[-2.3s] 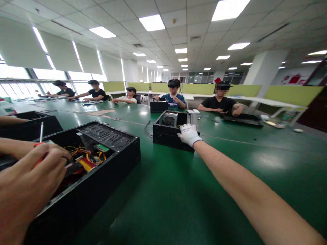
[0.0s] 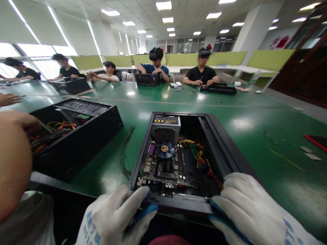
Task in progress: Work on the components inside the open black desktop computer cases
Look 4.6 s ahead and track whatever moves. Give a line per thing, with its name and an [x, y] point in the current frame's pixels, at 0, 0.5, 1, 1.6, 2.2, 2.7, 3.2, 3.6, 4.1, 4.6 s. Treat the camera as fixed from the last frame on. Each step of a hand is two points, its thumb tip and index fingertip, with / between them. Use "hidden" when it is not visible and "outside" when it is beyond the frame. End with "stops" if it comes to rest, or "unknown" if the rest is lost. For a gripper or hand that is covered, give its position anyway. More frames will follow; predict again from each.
black computer case with dark motherboard: [184, 163] [184, 168] [187, 174] [185, 171] [183, 170] [183, 171] [185, 173] [188, 172] [190, 171] [191, 172]
round CPU fan with blue blades: [165, 149] [165, 149] [165, 149] [165, 147] [188, 139] [192, 134] [192, 132] [195, 136] hidden hidden
left hand: [150, 208]/[146, 189] [146, 216]/[144, 195] [147, 214]/[144, 195] [147, 216]/[143, 195] [145, 213]/[143, 194] [146, 215]/[144, 194] [145, 217]/[145, 194] [163, 165]/[165, 155] [167, 160]/[170, 152] [166, 157]/[168, 150]
right hand: [223, 219]/[211, 208] [219, 222]/[210, 217] [181, 168]/[182, 156] [177, 157]/[174, 156] [192, 142]/[194, 143] [192, 136]/[191, 136] [189, 132]/[193, 129] [197, 135]/[196, 132] [197, 138]/[196, 133] [199, 139]/[196, 134]

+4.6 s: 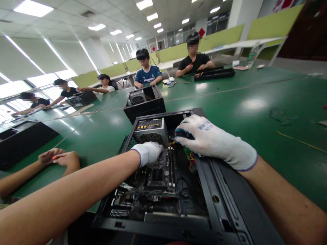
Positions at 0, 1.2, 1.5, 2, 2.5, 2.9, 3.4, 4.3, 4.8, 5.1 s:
black computer case with dark motherboard: [173, 177] [172, 177] [172, 177] [173, 178] [172, 176] [172, 176] [172, 176] [170, 176] [163, 172] [156, 176]
left hand: [157, 162]/[160, 153] [156, 160]/[160, 154] [155, 162]/[160, 153] [158, 159]/[160, 152] [153, 155]/[160, 149] [157, 160]/[160, 153] [157, 160]/[160, 154] [156, 168]/[160, 155] [167, 152]/[162, 149] [146, 165]/[147, 163]
right hand: [178, 139]/[177, 134] [176, 140]/[177, 135] [177, 140]/[178, 135] [177, 141]/[177, 136] [177, 141]/[177, 135] [178, 141]/[177, 135] [178, 141]/[177, 136] [177, 140]/[177, 134] [206, 137]/[208, 119] [212, 147]/[208, 128]

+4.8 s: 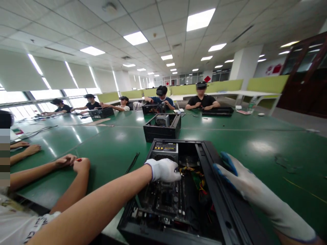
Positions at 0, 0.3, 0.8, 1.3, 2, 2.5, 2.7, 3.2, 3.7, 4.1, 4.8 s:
black computer case with dark motherboard: [181, 191] [173, 194] [116, 173] [88, 162] [74, 158] stops
black computer case with upright red card: [162, 127] [162, 127] [162, 127] [162, 127] [162, 133] [167, 154] [171, 166] [177, 190] [176, 195] [179, 196] [180, 195]
round CPU fan with red hub: hidden hidden hidden hidden hidden [158, 174] [158, 174] [158, 174] [158, 174] [164, 176] [185, 163]
left hand: [180, 176]/[174, 173] [168, 181]/[167, 181] unknown
right hand: [217, 168]/[218, 152] [222, 177]/[218, 161] unknown

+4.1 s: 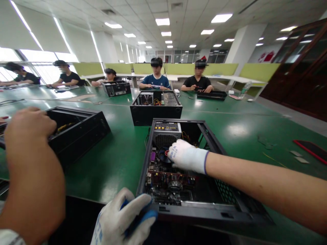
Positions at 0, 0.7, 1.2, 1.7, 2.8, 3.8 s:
black computer case with upright red card: [185, 171] [185, 171] [185, 171] [185, 172] [192, 175] [197, 176]
round CPU fan with red hub: [167, 154] [189, 141] [191, 136] [189, 135] [189, 135] hidden
left hand: [150, 215]/[150, 196] [149, 214]/[149, 197] [148, 217]/[147, 198] [147, 217]/[147, 199] [173, 160]/[169, 151] [168, 161]/[169, 158]
right hand: [175, 165]/[175, 160] [194, 152]/[195, 151] [185, 144]/[188, 139] [176, 162]/[178, 156] [191, 149]/[191, 150] [191, 150]/[193, 150]

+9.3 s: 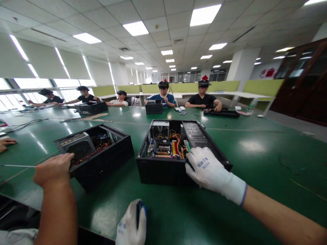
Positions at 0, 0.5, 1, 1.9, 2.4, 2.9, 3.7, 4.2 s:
black computer case with blue motherboard: [179, 152] [206, 194] [208, 213] [205, 217] [210, 222] [215, 226] [218, 223] [211, 221]
black CPU fan with square heatsink: [163, 143] [163, 143] [163, 143] [182, 178] [203, 175] [204, 177] [207, 181] hidden
small square CPU chip: hidden [124, 223] outside outside outside outside outside hidden
right hand: [187, 164]/[190, 163] outside/[234, 242] unknown

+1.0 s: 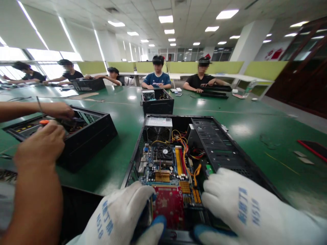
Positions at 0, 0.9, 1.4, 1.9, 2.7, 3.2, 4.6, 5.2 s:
black computer case with blue motherboard: [186, 174] [184, 176] [187, 179] [190, 181] [194, 180] [190, 181] [195, 170] [195, 170]
black CPU fan with square heatsink: [165, 152] [169, 151] [189, 148] [190, 150] [191, 151] hidden hidden hidden
left hand: [142, 213]/[140, 191] [151, 221]/[155, 197] [151, 220]/[155, 200] [151, 217]/[155, 198] [164, 216]/[160, 190] [171, 163]/[167, 153] [168, 164]/[168, 157] [168, 162]/[169, 157]

